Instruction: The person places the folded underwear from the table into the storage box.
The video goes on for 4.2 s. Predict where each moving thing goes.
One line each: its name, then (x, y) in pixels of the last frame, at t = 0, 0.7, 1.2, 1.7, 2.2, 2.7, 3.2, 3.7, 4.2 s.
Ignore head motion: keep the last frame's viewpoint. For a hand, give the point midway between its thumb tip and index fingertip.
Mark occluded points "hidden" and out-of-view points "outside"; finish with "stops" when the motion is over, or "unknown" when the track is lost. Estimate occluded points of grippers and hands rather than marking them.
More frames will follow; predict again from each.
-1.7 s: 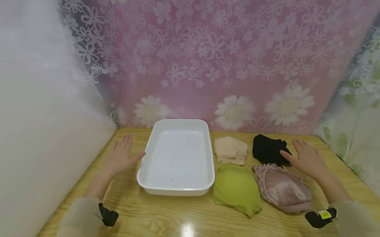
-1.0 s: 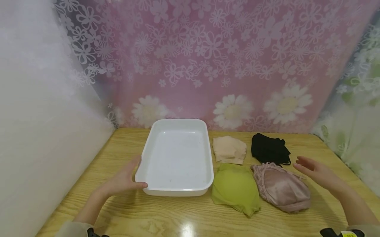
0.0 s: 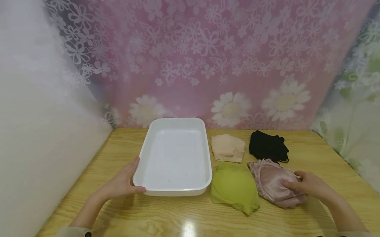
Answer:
pink satin bra: (278, 184) (268, 176) (261, 156) (251, 130) (202, 116) (180, 125) (177, 133) (179, 138) (179, 139)

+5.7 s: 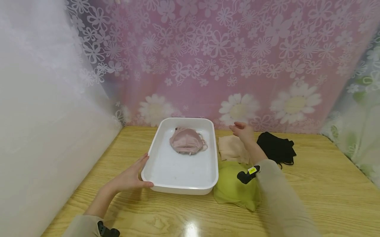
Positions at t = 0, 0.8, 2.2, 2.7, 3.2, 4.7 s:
beige folded bra: (233, 149) (235, 148) (239, 135) (229, 125) (206, 125) (193, 168)
right hand: (236, 123) (244, 141) (253, 127) (246, 116) (223, 116) (201, 153)

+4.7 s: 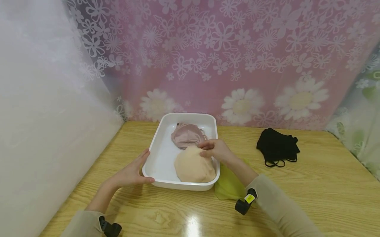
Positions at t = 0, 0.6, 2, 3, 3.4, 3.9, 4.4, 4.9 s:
lime green bra: (230, 184) (230, 184) (239, 182) (234, 180) (237, 176) (243, 155) (228, 140) (202, 146)
right hand: (203, 150) (220, 145) (251, 170) (245, 172) (252, 165) (261, 146) (247, 134) (221, 139)

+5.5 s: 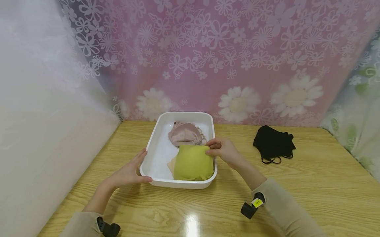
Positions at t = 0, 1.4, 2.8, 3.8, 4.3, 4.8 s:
right hand: (210, 148) (278, 135) (288, 136) (284, 140) (288, 140) (287, 129)

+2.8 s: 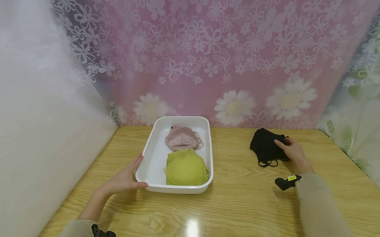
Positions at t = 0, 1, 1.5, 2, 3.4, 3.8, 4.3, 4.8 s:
black folded bra: (268, 145) (266, 146) (265, 147) (264, 139) (198, 124) (187, 127) (185, 135) (184, 137)
right hand: (284, 138) (280, 142) (284, 142) (282, 132) (214, 114) (202, 117) (198, 124) unknown

